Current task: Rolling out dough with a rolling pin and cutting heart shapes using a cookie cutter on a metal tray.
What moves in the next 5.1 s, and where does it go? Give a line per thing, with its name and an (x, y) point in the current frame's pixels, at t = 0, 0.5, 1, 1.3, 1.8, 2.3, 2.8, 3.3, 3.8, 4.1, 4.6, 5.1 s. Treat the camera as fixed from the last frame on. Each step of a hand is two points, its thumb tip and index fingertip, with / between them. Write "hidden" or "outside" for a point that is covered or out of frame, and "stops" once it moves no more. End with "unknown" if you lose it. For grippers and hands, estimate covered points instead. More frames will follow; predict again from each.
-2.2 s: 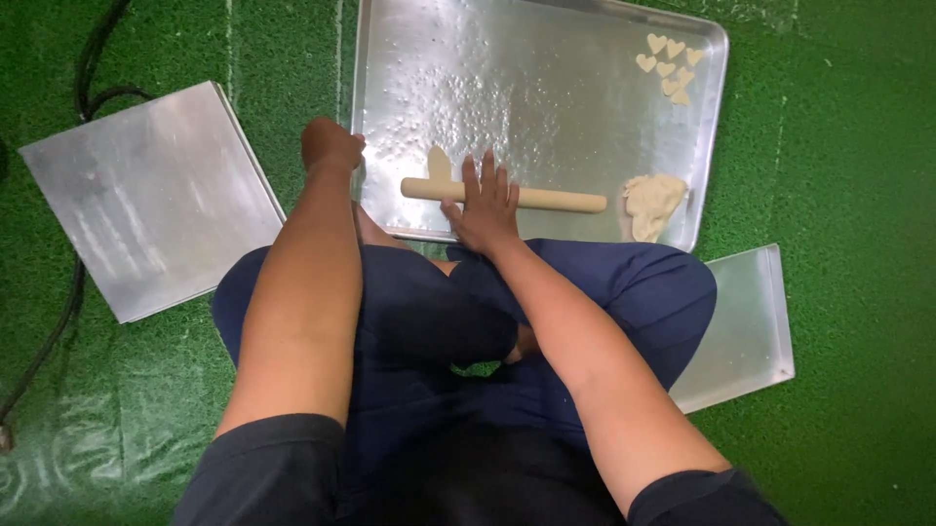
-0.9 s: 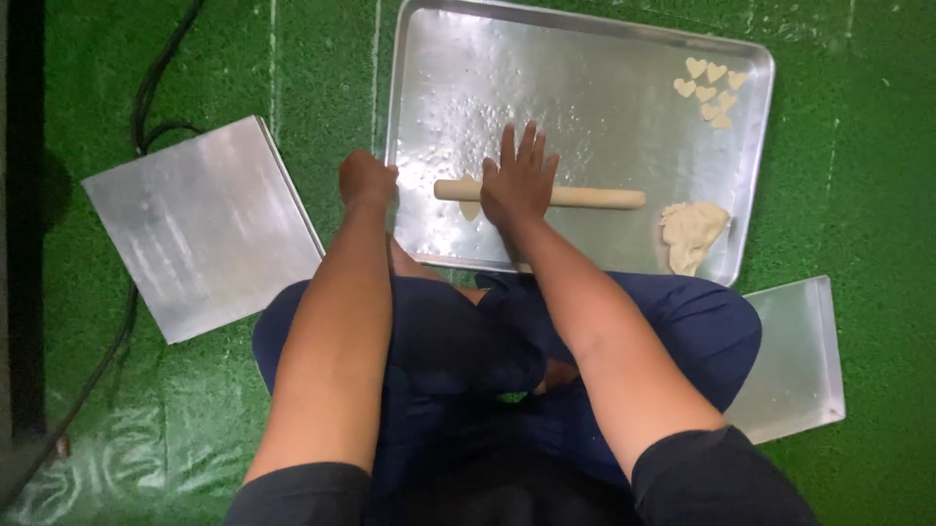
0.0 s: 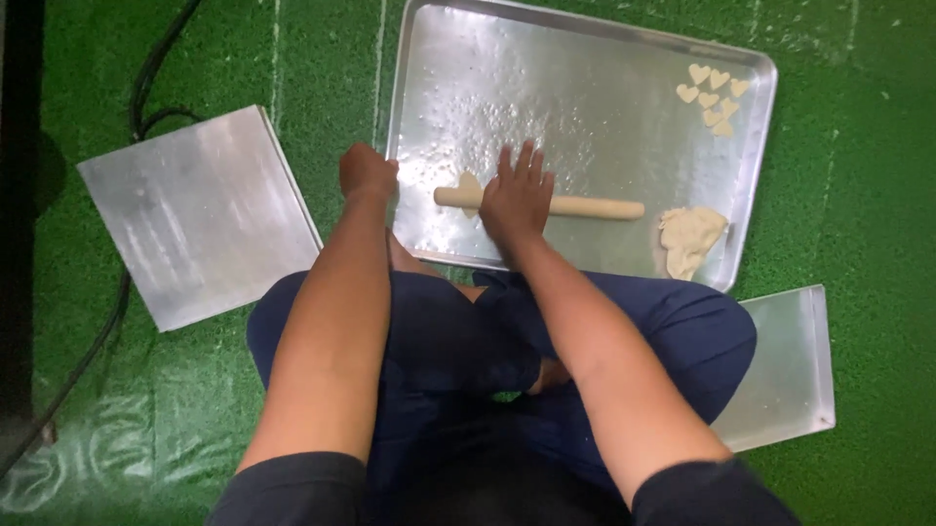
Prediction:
wooden rolling pin: (540, 203) (538, 211) (543, 187) (542, 171) (538, 211) (537, 215) (538, 171) (536, 200) (536, 168) (534, 191) (535, 215) (536, 185)
right hand: (495, 177)/(507, 147) (488, 195)/(501, 166) (487, 140)/(518, 109) (492, 109)/(530, 74) (480, 187)/(512, 156) (482, 192)/(510, 165) (487, 101)/(526, 71) (479, 168)/(511, 137) (486, 102)/(522, 75) (477, 157)/(510, 124) (487, 200)/(503, 173) (481, 137)/(512, 107)

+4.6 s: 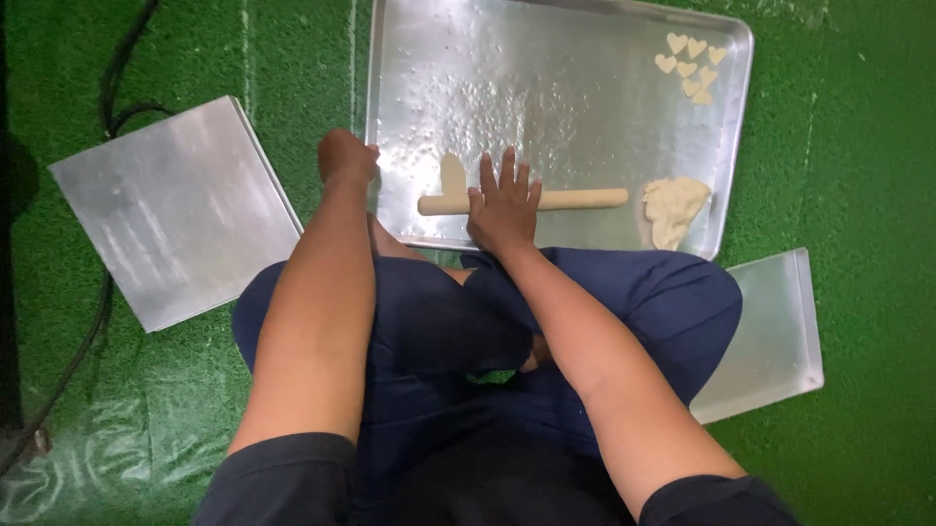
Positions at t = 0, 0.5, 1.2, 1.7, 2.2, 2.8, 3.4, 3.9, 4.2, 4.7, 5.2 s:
wooden rolling pin: (524, 200) (522, 169) (522, 182) (521, 192) (519, 134) (518, 123) (516, 89) (518, 121) (522, 121) (515, 228) (515, 228)
metal heart-shaped cookie cutter: hidden hidden hidden hidden hidden hidden hidden (416, 123) (427, 152) (455, 144) (461, 153)
left hand: (372, 151)/(358, 153) (372, 154)/(359, 155) (369, 155)/(359, 157) (370, 154)/(358, 155) (371, 150)/(359, 152) (373, 152)/(361, 152) (380, 143)/(365, 145) (421, 124)/(422, 98) (432, 169)/(436, 130) (457, 155)/(439, 102) (458, 140)/(454, 116)
right hand: (474, 188)/(489, 159) (464, 123)/(494, 90) (465, 149)/(493, 117) (471, 170)/(491, 140) (469, 68)/(492, 28) (491, 136)/(495, 93) (533, 108)/(565, 60) (497, 174)/(504, 152) (502, 167)/(507, 148) (461, 172)/(467, 127) (466, 164)/(467, 138)

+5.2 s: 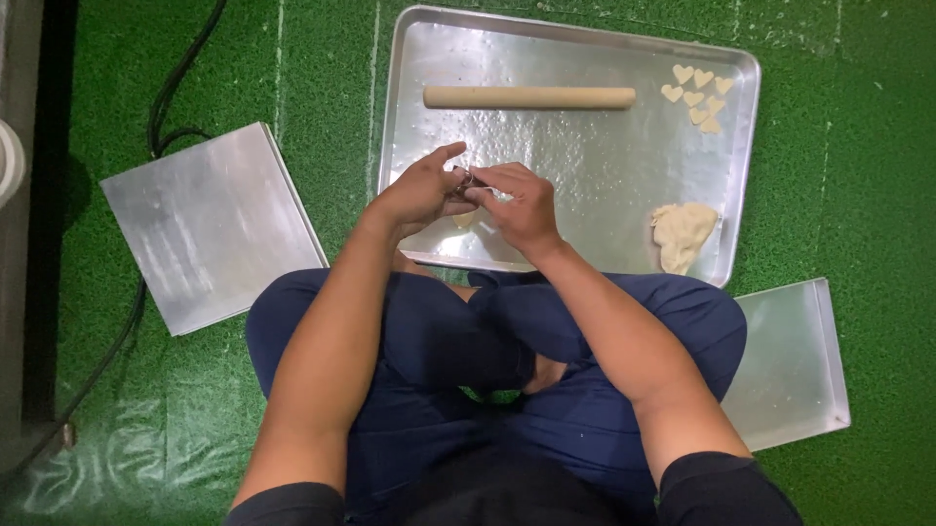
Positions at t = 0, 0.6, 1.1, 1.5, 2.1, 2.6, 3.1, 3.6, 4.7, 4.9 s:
metal heart-shaped cookie cutter: (464, 183) (470, 185) (487, 177) (461, 199) stops
left hand: (462, 170)/(459, 146) (458, 162)/(458, 148) (439, 224)/(429, 220) (432, 246)/(429, 241) (442, 209)/(443, 204) stops
right hand: (468, 194)/(469, 169) (464, 196)/(467, 164) (482, 191)/(490, 164) (467, 207)/(460, 184) (461, 212)/(455, 187) (477, 200)/(474, 189) (471, 200)/(467, 199) stops

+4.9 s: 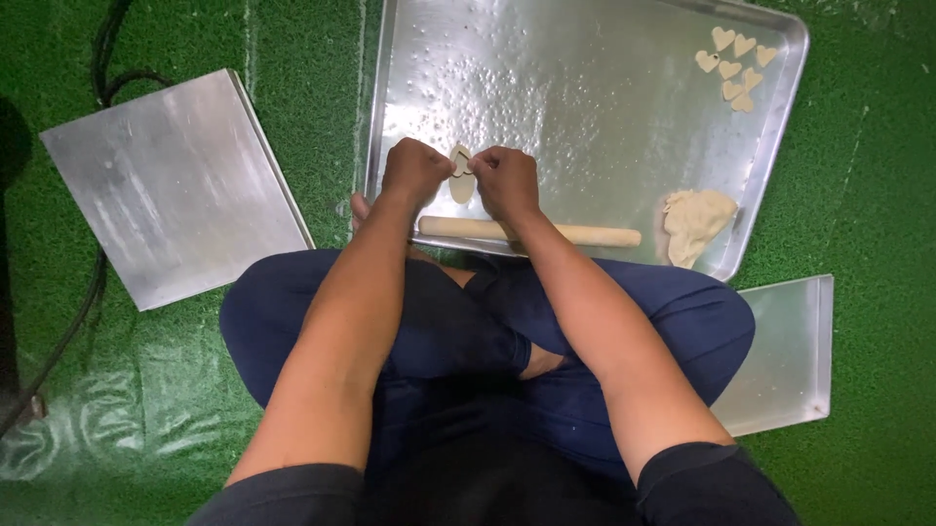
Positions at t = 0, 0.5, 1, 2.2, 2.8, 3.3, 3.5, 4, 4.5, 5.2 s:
metal heart-shaped cookie cutter: (461, 165) (464, 163) (463, 166) (463, 164) (463, 164) (464, 163) (465, 164) (481, 152) (522, 149) (520, 147)
left hand: (444, 171)/(447, 169) (445, 167)/(447, 166) (447, 168)/(448, 168) (449, 166)/(448, 167) (451, 165)/(448, 167) (451, 163)/(448, 167) (451, 167)/(450, 172) (437, 147)/(439, 150) (458, 198)/(443, 150) (457, 177)/(460, 139)
right hand: (479, 163)/(476, 163) (482, 160)/(480, 158) (477, 166)/(474, 168) (475, 163)/(475, 168) (476, 161)/(475, 166) (479, 161)/(477, 166) (478, 164)/(479, 167) (499, 151)/(496, 153) (530, 152)/(543, 143) (504, 156)/(515, 142)

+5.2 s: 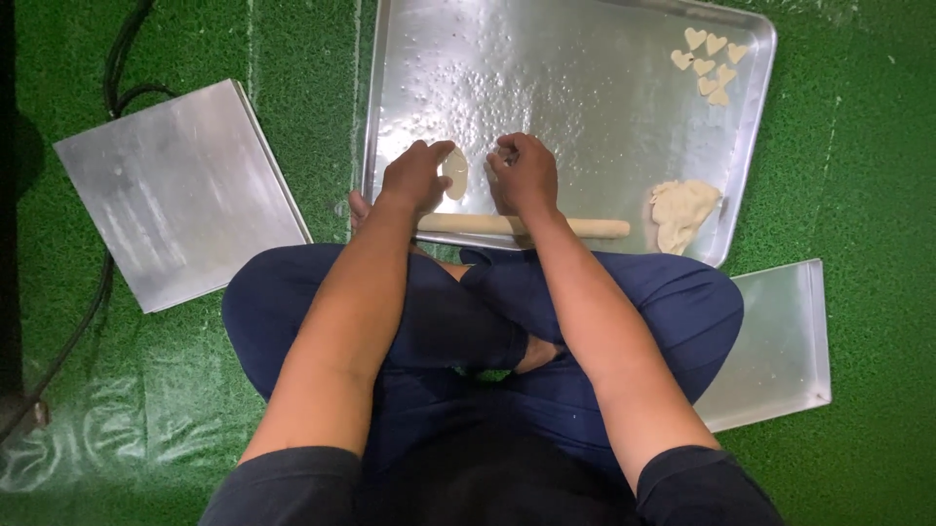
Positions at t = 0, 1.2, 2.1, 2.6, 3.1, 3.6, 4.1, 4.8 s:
left hand: (447, 181)/(448, 145) (447, 149)/(447, 150) (443, 169)/(444, 164) (452, 189)/(449, 185) (458, 192)/(451, 191) (433, 173)/(426, 170) (439, 177)/(434, 175) (436, 176)/(438, 183)
right hand: (491, 160)/(501, 146) (472, 189)/(476, 172) (472, 184)/(475, 160) (459, 191)/(454, 184) (464, 197)/(461, 200) (475, 191)/(476, 184) (477, 186)/(481, 182) (458, 197)/(463, 180)

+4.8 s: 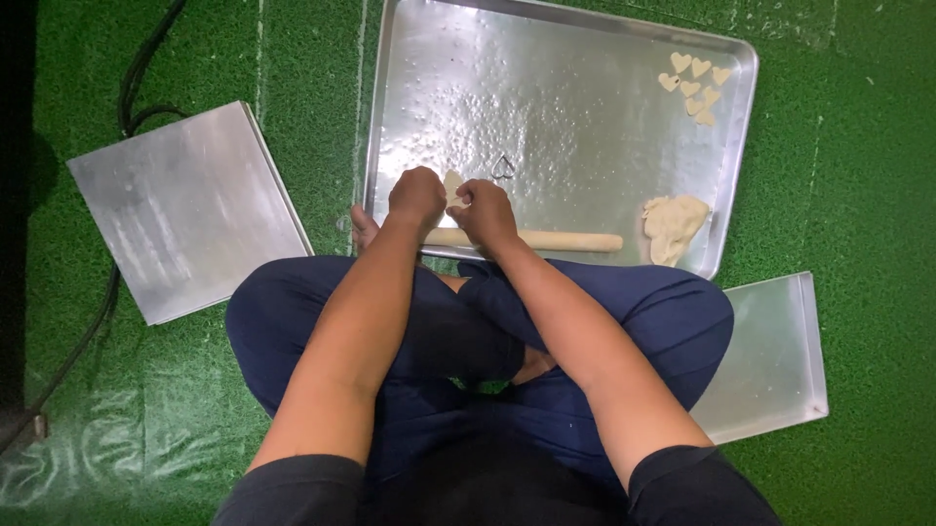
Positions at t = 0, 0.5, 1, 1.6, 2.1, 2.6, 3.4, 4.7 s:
small flattened piece of dough: (455, 191) (454, 190) (452, 188) (451, 187) (452, 187) (453, 186) (488, 179) (527, 185)
left hand: (433, 193)/(436, 200) (427, 192)/(426, 193) (428, 197)/(422, 191) (429, 197)/(422, 190) (435, 187)/(420, 184) (436, 186)/(419, 182) (485, 196)/(489, 167) (517, 190)/(530, 162)
right hand: (455, 213)/(459, 197) (456, 213)/(465, 189) (454, 206)/(456, 197) (446, 215)/(446, 211) (449, 214)/(446, 200) (454, 213)/(445, 208) (493, 178)/(491, 171) (535, 176)/(521, 186)

